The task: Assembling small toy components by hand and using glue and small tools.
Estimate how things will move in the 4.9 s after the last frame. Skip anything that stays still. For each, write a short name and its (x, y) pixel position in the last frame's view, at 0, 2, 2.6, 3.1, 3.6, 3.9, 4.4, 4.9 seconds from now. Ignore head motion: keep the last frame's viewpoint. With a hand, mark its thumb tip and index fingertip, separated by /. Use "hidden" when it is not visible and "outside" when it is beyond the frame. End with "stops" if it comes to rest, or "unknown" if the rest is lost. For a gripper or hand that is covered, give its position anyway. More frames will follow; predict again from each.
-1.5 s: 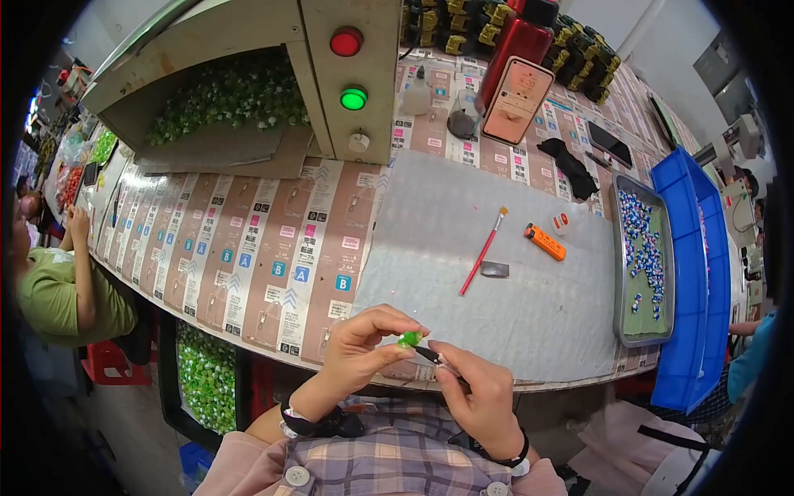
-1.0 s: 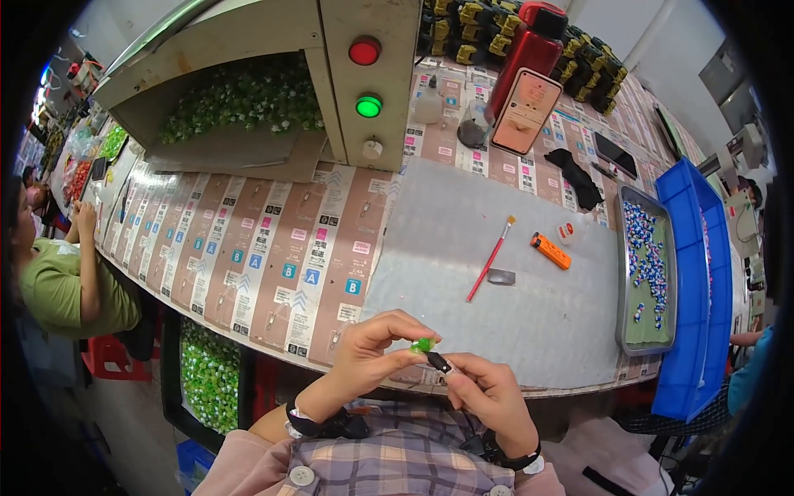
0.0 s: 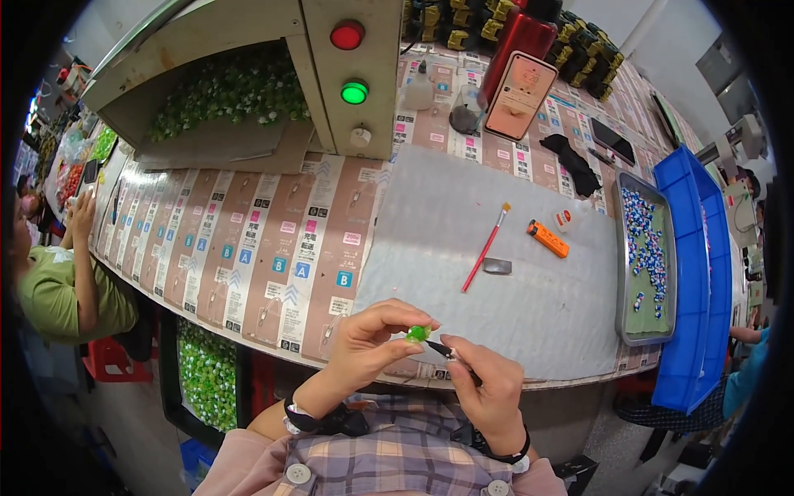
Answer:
right hand: (449, 360)/(450, 339) (446, 373)/(440, 355) (445, 366)/(446, 347) (447, 372)/(440, 353) (445, 367)/(447, 345) (446, 365)/(447, 345) (446, 370)/(439, 351) (446, 366)/(443, 345)

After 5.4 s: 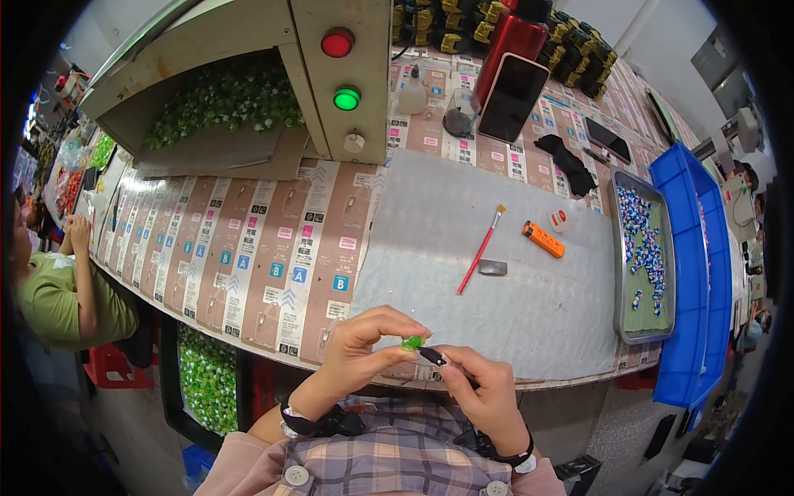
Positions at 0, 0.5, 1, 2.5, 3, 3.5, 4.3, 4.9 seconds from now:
small green and white toy part: (412, 342) (413, 344) (411, 341) (411, 343) (414, 346) (411, 343) (384, 323) (391, 316)
pink craft knife with black tip: (443, 362) (440, 365) (441, 360) (443, 360) (441, 366) (439, 362) (536, 285) (540, 292)
red paintbrush: (480, 252) (480, 252) (480, 252) (480, 252) (480, 252) (480, 252) (480, 252) (506, 283)
left hand: (415, 354)/(420, 334) (414, 356)/(419, 333) (414, 354)/(419, 332) (415, 355)/(420, 332) (414, 357)/(421, 338) (413, 355)/(418, 332) (391, 340)/(387, 314) (400, 331)/(394, 306)
right hand: (440, 370)/(435, 351) (440, 374)/(432, 359) (439, 368)/(437, 348) (441, 369)/(438, 349) (439, 376)/(431, 361) (441, 369)/(437, 350) (525, 279)/(532, 259) (503, 275)/(495, 250)

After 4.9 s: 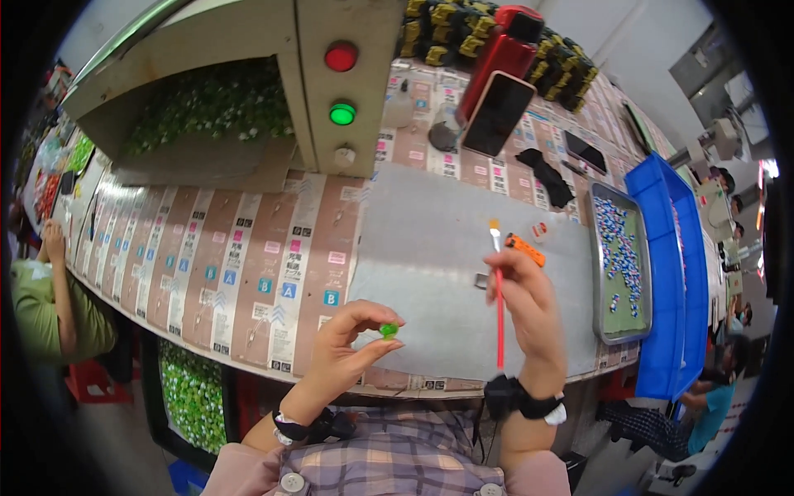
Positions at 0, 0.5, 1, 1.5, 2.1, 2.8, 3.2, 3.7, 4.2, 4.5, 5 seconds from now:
small green and white toy part: (388, 330) (408, 340) (414, 346) (411, 341) (410, 342) (414, 344) (414, 328) (435, 329) (435, 327) stops
red paintbrush: (499, 295) (517, 348) (513, 374) (517, 364) (498, 364) (504, 365) (493, 342) (495, 333) (518, 324) (505, 331) (516, 324)
left hand: (397, 344)/(391, 320) (415, 354)/(407, 330) (419, 356)/(413, 336) (416, 354)/(409, 331) (418, 359)/(414, 332) (415, 355)/(420, 330) (412, 340)/(420, 315) (431, 342)/(438, 305) (434, 342)/(440, 305) (433, 341)/(439, 304) (429, 336)/(437, 301)
right hand: (493, 288)/(485, 263) (477, 348)/(469, 324) (438, 365)/(445, 362) (442, 351)/(447, 352) (441, 350)/(448, 351) (428, 345)/(435, 349) (440, 334)/(443, 339) (453, 319)/(448, 328) (469, 311)/(463, 323) (461, 315)/(455, 331) (479, 305)/(467, 327)

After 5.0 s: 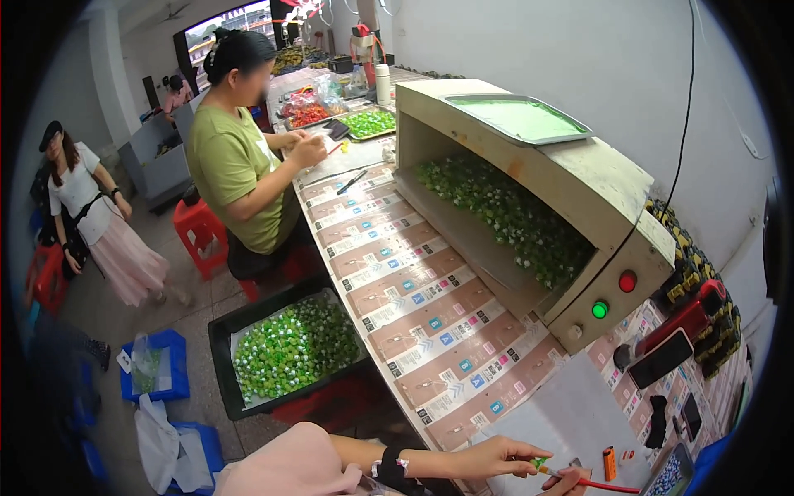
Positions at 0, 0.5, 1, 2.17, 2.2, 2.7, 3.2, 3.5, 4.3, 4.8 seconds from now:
red paintbrush: (591, 484) (588, 480) (585, 473) (549, 471) (548, 471) (549, 471) (583, 474) (585, 474) (556, 469) hidden
left hand: (530, 467)/(551, 452) (527, 463)/(546, 449) (523, 465)/(543, 450) (529, 473)/(540, 463) (529, 473)/(540, 463) (530, 476)/(539, 465) (529, 474)/(538, 464) (528, 477)/(537, 466) (539, 470)/(551, 459) (535, 466)/(547, 457)
right hand: (578, 464)/(559, 474) (576, 465)/(554, 473) (568, 462)/(547, 471) (574, 467)/(554, 473) (575, 468)/(555, 473) (569, 466)/(550, 473) (565, 465)/(546, 472) (566, 465)/(549, 471) (558, 463)/(547, 461) (537, 468)/(534, 462)

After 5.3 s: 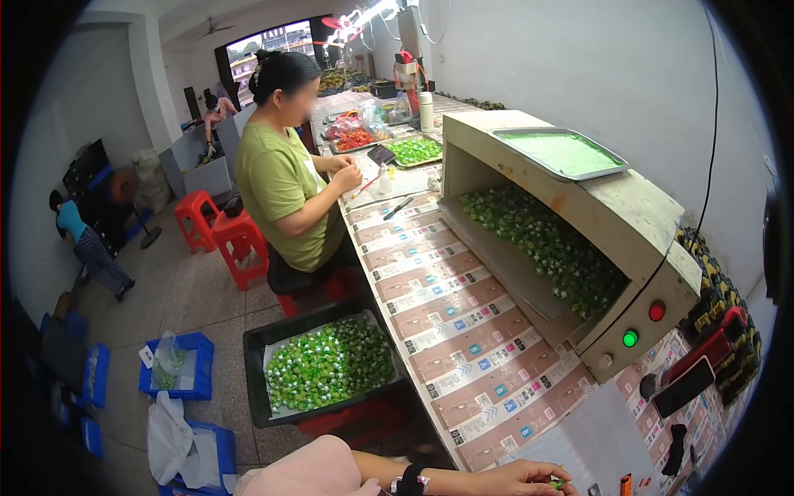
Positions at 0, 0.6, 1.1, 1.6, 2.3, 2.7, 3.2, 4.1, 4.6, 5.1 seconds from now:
small green and white toy part: (557, 484) (560, 483) (558, 483) hidden hidden hidden hidden (547, 478) outside hidden
red paintbrush: hidden hidden hidden hidden hidden hidden hidden outside outside (587, 493)
left hand: (556, 489)/(567, 484) (558, 489)/(570, 483) (556, 490)/(568, 484) (561, 479)/(575, 474) (560, 482)/(576, 474) (558, 484)/(573, 477) (560, 486)/(571, 484) (550, 483)/(569, 466) (555, 451)/(567, 442) outside
right hand: (556, 491)/(550, 487) (559, 491)/(555, 486) (560, 491)/(555, 486) (566, 481)/(562, 472) (563, 480)/(561, 470) (561, 486)/(558, 479) (560, 490)/(558, 483) (547, 489)/(565, 476) (548, 493)/(561, 485) (597, 479)/(602, 467)

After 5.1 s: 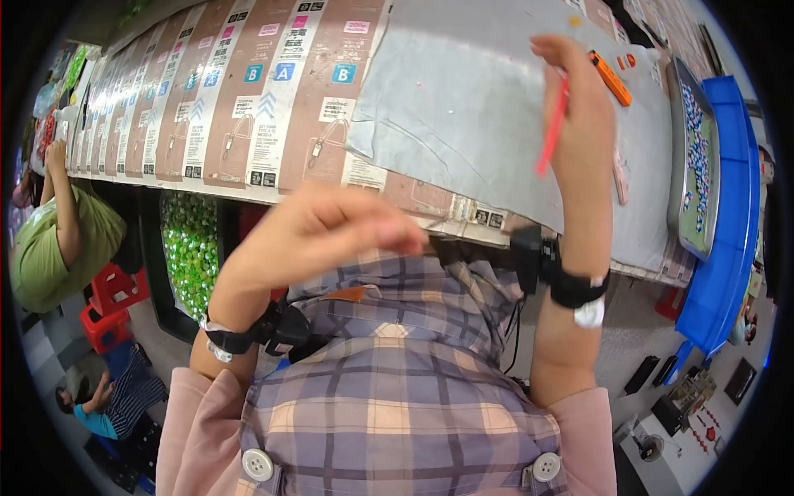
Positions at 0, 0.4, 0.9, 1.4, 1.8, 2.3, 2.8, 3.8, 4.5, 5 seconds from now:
red paintbrush: (560, 105) (513, 77) stops
left hand: (394, 226)/(411, 238) (419, 250)/(419, 233) (365, 247)/(367, 233) (125, 271)/(105, 262) unknown
right hand: (552, 77)/(541, 54) (542, 140)/(543, 112) (534, 115)/(529, 90) (512, 128)/(506, 107) (475, 167)/(472, 143) (468, 198)/(463, 173) (472, 189)/(467, 167) (482, 174)/(477, 153) (498, 154)/(502, 119) (485, 149)/(496, 120)

